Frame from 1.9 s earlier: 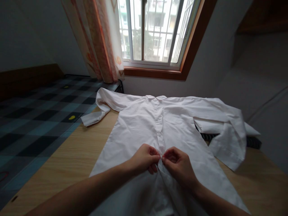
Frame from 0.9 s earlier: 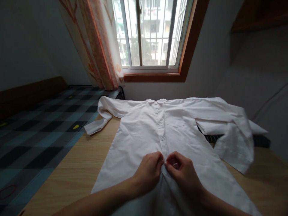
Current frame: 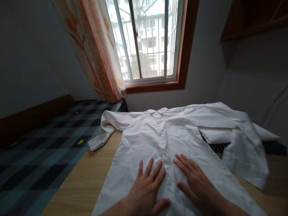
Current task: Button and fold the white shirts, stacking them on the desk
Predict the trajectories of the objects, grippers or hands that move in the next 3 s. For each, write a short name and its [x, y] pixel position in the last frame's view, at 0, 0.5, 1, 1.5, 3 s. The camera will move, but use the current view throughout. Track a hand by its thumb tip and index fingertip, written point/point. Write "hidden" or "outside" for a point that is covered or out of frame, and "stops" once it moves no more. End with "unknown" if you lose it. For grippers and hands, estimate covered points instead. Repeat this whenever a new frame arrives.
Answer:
left hand: [168, 205]/[168, 171] [151, 173]/[152, 155] unknown
right hand: [178, 184]/[171, 165] [191, 194]/[182, 177] [207, 118]/[212, 111] [212, 121]/[214, 116] [181, 118]/[182, 122]

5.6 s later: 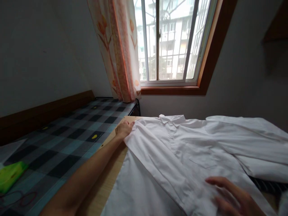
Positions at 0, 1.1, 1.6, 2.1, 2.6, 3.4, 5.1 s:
white button-up shirt: [180, 168] [175, 161] [174, 164] [178, 169] [178, 170] [197, 182] [177, 172]
left hand: [133, 122]/[129, 126] [125, 136]/[122, 143] [126, 134]/[126, 134] [149, 128]/[145, 122] [149, 123]/[147, 116] outside [147, 159]/[148, 150]
right hand: [215, 184]/[208, 173] [140, 116]/[140, 117] [149, 135]/[148, 127] outside/[173, 199] outside/[227, 193] outside [217, 151]/[214, 145]

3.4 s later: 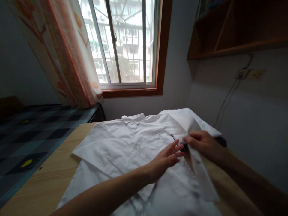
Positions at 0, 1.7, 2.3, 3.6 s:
white button-up shirt: [137, 165] [135, 166] [138, 165] [135, 171]
left hand: [177, 156]/[183, 142] [103, 166]/[106, 156] unknown
right hand: [184, 140]/[192, 149] [163, 139]/[162, 135] [147, 139]/[148, 130] [156, 150]/[156, 138]

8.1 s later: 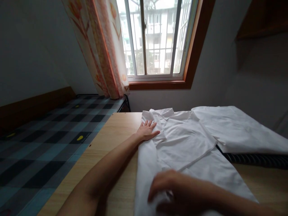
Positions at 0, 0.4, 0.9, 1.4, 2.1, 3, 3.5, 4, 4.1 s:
white button-up shirt: [178, 163] [176, 159] [174, 156] [173, 156] [173, 156] [169, 154] [173, 157] [173, 167] [175, 167]
left hand: [160, 132]/[156, 123] [156, 122]/[152, 114] [157, 123]/[153, 115] [157, 123]/[152, 115] [155, 123]/[151, 115] [148, 116]/[148, 112] [150, 114]/[148, 112] [157, 120]/[151, 117] [162, 138]/[157, 127]

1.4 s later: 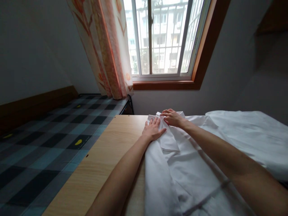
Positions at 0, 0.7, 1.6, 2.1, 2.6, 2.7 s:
white button-up shirt: [187, 171] [187, 171] [180, 168] [189, 176] [188, 187] [198, 196]
left hand: [166, 129]/[160, 118] [164, 128]/[158, 119] [155, 119]/[155, 115] [157, 118]/[154, 115] [167, 126]/[159, 122] [176, 150]/[168, 134]
right hand: [165, 121]/[165, 123] [166, 118]/[162, 118] [156, 125]/[157, 118] outside/[141, 189] unknown

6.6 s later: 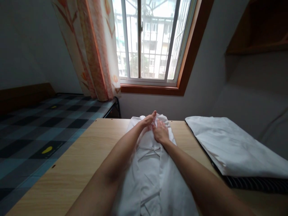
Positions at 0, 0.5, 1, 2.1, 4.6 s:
left hand: [156, 112]/[157, 118] [157, 121]/[158, 118] [158, 125]/[161, 117] [152, 134]/[148, 124] unknown
right hand: [154, 124]/[158, 120] [160, 124]/[161, 118] [159, 127]/[161, 122] [155, 140]/[154, 131] unknown

